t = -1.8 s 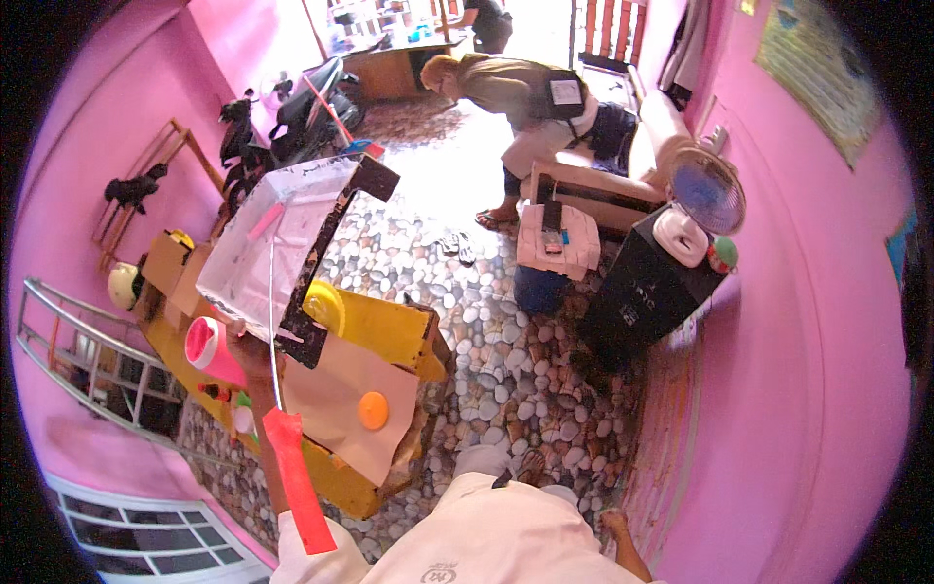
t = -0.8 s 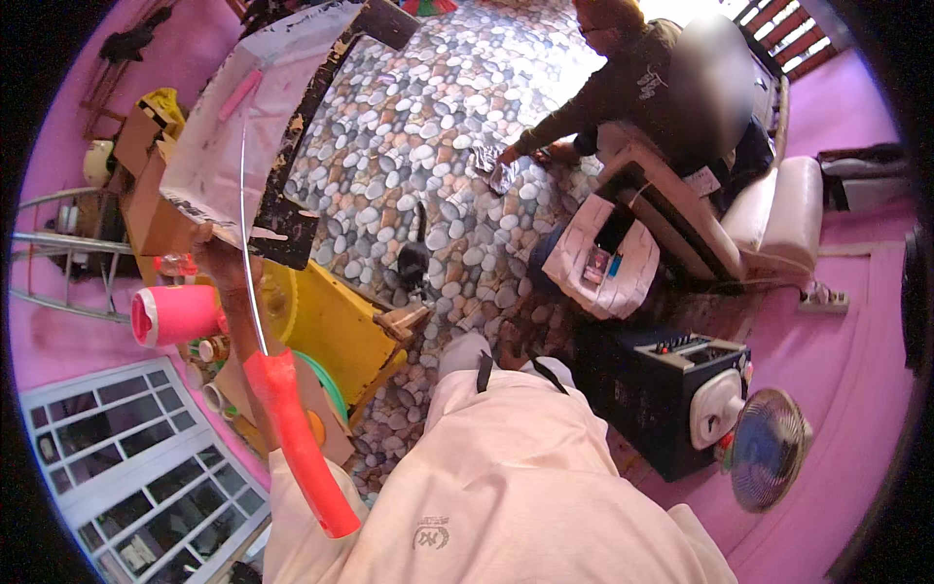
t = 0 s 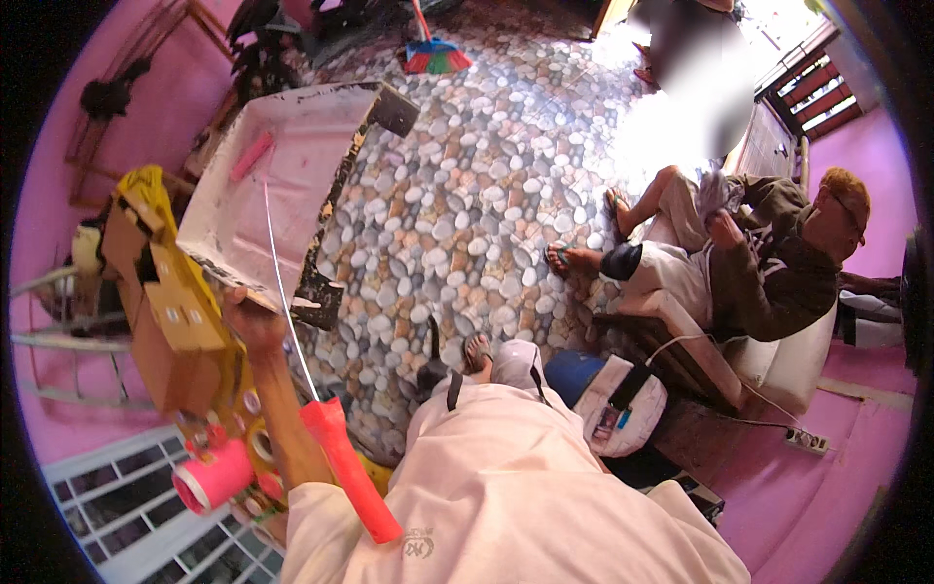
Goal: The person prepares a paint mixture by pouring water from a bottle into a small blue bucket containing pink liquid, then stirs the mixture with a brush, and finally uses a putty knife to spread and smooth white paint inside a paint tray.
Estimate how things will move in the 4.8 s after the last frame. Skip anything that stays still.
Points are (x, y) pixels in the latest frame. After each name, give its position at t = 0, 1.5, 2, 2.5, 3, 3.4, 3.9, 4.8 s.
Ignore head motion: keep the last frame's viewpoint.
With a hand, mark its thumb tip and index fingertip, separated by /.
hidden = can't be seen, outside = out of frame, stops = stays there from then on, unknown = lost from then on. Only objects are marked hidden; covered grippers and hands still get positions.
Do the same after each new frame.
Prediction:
white paint tray: (285, 197) outside outside outside (567, 13) (568, 22) stops
paint roller with red handle: (289, 321) outside outside outside (537, 12) (539, 19) stops
left hand: (240, 290)/(241, 286) outside outside outside (538, 4)/(542, 9) outside outside outside
right hand: (590, 424)/(589, 430) (527, 5)/(523, 13) outside (563, 6)/(561, 10) (558, 23)/(558, 27) stops

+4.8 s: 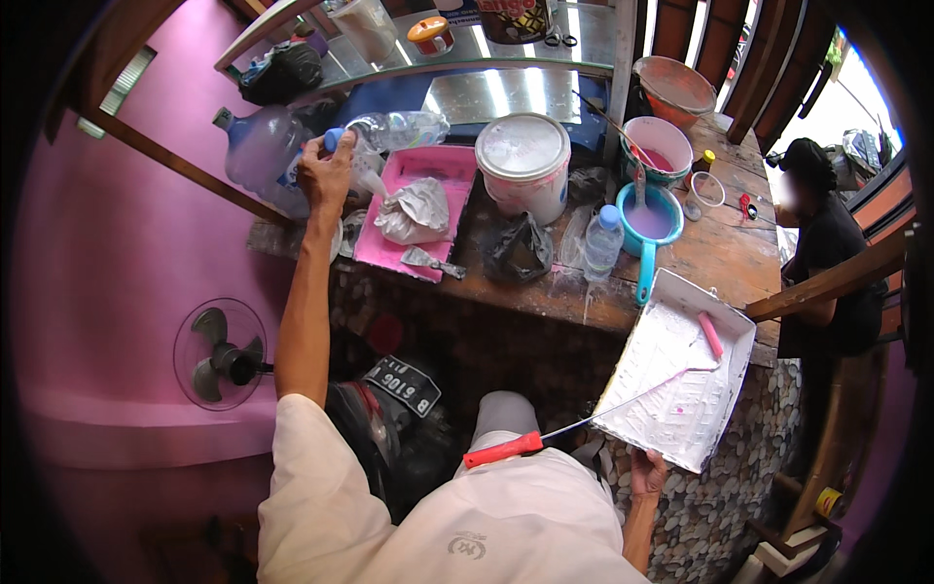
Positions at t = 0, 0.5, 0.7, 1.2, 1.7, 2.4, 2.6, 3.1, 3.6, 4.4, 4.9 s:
white paint tray: (676, 371) (678, 367) (679, 368) (678, 369) (678, 367) (687, 367) (693, 367) (701, 360) (713, 364) (715, 354) (717, 348)
paint roller with red handle: (606, 412) (602, 398) (600, 397) (595, 398) (598, 390) (614, 390) (622, 388) (629, 377) (640, 380) (627, 379) (629, 367)
empty clear bottle with blue cap: (391, 131) (390, 159) (401, 155) (411, 156) stops
clear water bottle with blue cap: (601, 244) (601, 244) (601, 244) (601, 244) (601, 244) (601, 244) (601, 244) (601, 244) (601, 244) (601, 244) (652, 186)
black plastic bag: (518, 250) (518, 250) (518, 250) (518, 250) (538, 251) (478, 239) (403, 232) (288, 216) (273, 210) (289, 196) (274, 210)
left hand: (352, 135)/(338, 140) (377, 149)/(365, 150) (377, 143)/(360, 143) (566, 201)/(564, 168) (538, 226)/(518, 220) (452, 195)/(450, 204) (357, 188)/(356, 193) (253, 188)/(253, 192) (241, 183)/(240, 188) (274, 177)/(259, 174) (668, 192)/(646, 152)
right hand: (648, 455)/(654, 431) (642, 449)/(652, 428) (640, 448)/(651, 425) (639, 447)/(648, 427) (635, 445)/(642, 428) (651, 445)/(658, 424) (654, 446)/(660, 422) (656, 438)/(662, 417) (666, 440)/(671, 421) (657, 440)/(671, 421) (657, 434)/(667, 418)

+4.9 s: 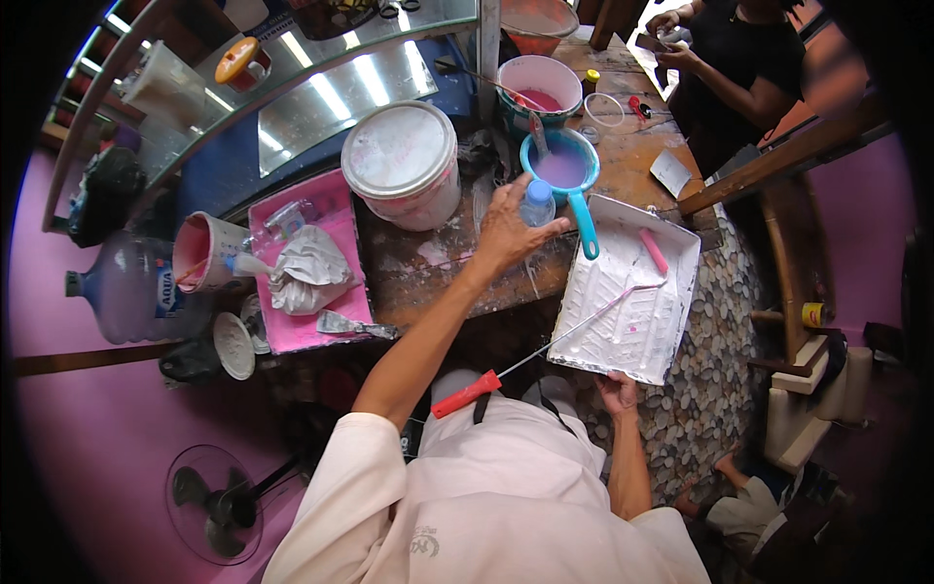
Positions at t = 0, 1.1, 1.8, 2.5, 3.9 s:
white paint tray: (628, 291) (631, 290) (634, 290) (628, 287) (619, 309)
clear water bottle with blue cap: (537, 206) (249, 182) (299, 182) (306, 160) (306, 160)
blue plastic dipper with brush: (560, 164) (560, 164) (560, 164) (560, 164) (575, 141)
left hand: (560, 222)/(526, 184) (215, 174)/(214, 174) (285, 163)/(278, 174) (550, 220)/(524, 208) (582, 185)/(577, 183)
right hand: (611, 375)/(612, 359) (619, 372)/(617, 354) (618, 374)/(617, 351) (610, 371)/(611, 363) (611, 395)/(605, 380)

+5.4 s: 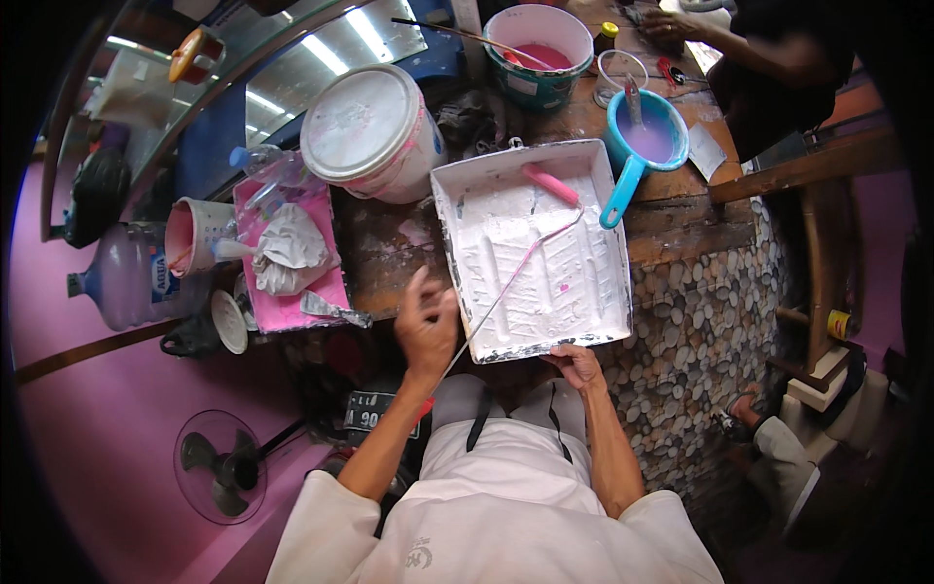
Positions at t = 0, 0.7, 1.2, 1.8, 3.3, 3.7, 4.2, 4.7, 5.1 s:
white paint tray: (534, 251) (536, 250) (537, 251) (537, 248) (542, 226) (552, 220) stops
paint roller with red handle: (492, 308) (475, 335) (375, 506) (350, 571) (329, 458) (283, 465) (269, 389) (350, 368) (350, 368)
left hand: (457, 294)/(430, 270) (443, 399)/(434, 391) (348, 426)/(350, 400) (328, 441)/(333, 416) (330, 441)/(338, 419) (318, 431)/(323, 412) (288, 348)/(295, 336) (296, 275)/(293, 262) (285, 253)/(283, 248)
right hand: (554, 350)/(550, 345) (552, 353)/(546, 345) (560, 364)/(555, 356) (559, 340)/(556, 336) (580, 311)/(578, 306) (590, 329)/(586, 327) (597, 372)/(597, 369) (588, 401)/(591, 400) (592, 401)/(598, 394)

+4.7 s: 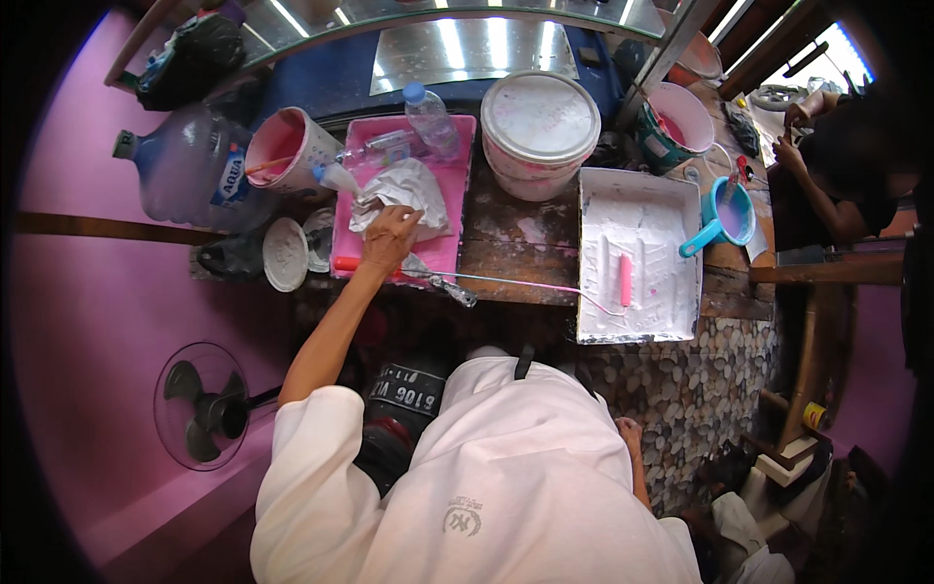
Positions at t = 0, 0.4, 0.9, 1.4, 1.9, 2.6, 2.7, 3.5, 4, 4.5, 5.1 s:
white plastic bag of paint: (404, 197) (407, 203) (396, 202) (397, 186) (549, 273) (631, 287) (631, 291) (606, 294) (586, 290) (571, 280) (557, 265)
left hand: (414, 230)/(417, 216) (412, 205)/(410, 199) (362, 160)/(360, 163) (328, 141)/(331, 141) (624, 202)/(617, 200) (658, 296)/(651, 266) (660, 316)/(651, 271) (620, 334)/(629, 310) (595, 322)/(602, 304) (574, 302)/(578, 285) (563, 280)/(559, 275)
right hand: (617, 419)/(618, 419) (624, 418)/(627, 414) (624, 397)/(629, 391) (488, 276)/(520, 208) (513, 281)/(538, 216) (640, 282)/(635, 266) (635, 286)/(630, 270) (608, 276)/(642, 269) (594, 272)/(606, 264) (584, 253)/(583, 242) (585, 231)/(583, 224)

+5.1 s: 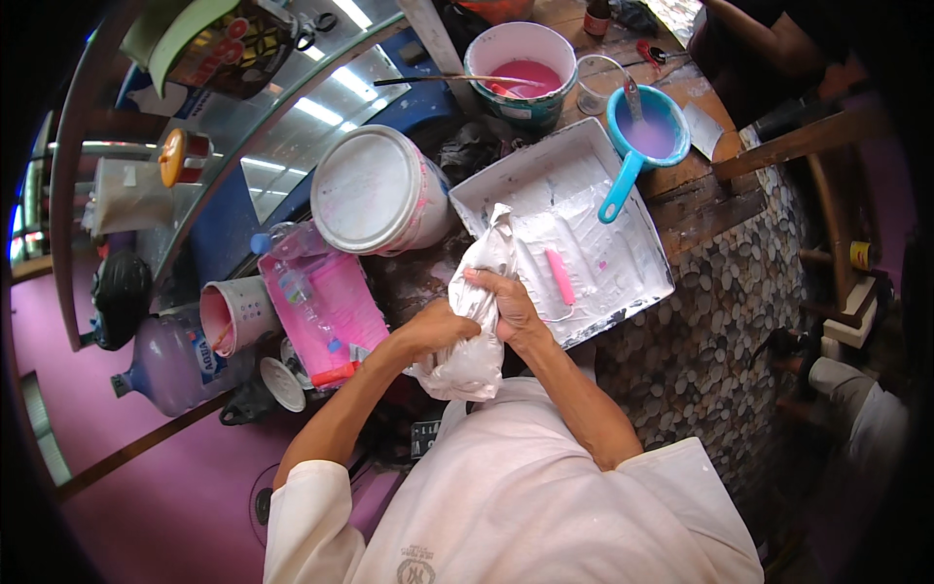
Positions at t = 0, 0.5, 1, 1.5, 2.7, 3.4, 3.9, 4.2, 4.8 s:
white plastic bag of paint: (471, 310) (476, 304) (476, 301) (488, 288) (476, 294) (476, 287) (493, 290) (514, 281) (570, 251)
left hand: (474, 332)/(477, 319) (468, 333)/(475, 317) (470, 326)/(474, 316) (498, 314)/(494, 307) (470, 324)/(460, 318) (461, 323)/(449, 317) (481, 322)/(455, 313) (514, 315)/(492, 311) (583, 278)/(559, 296)
right hand: (468, 276)/(465, 267) (478, 267)/(468, 254) (475, 257)/(474, 254) (492, 240)/(488, 244) (495, 225)/(488, 227) (502, 222)/(489, 223) (499, 238)/(500, 245) (524, 228)/(536, 237) (545, 193)/(564, 180)

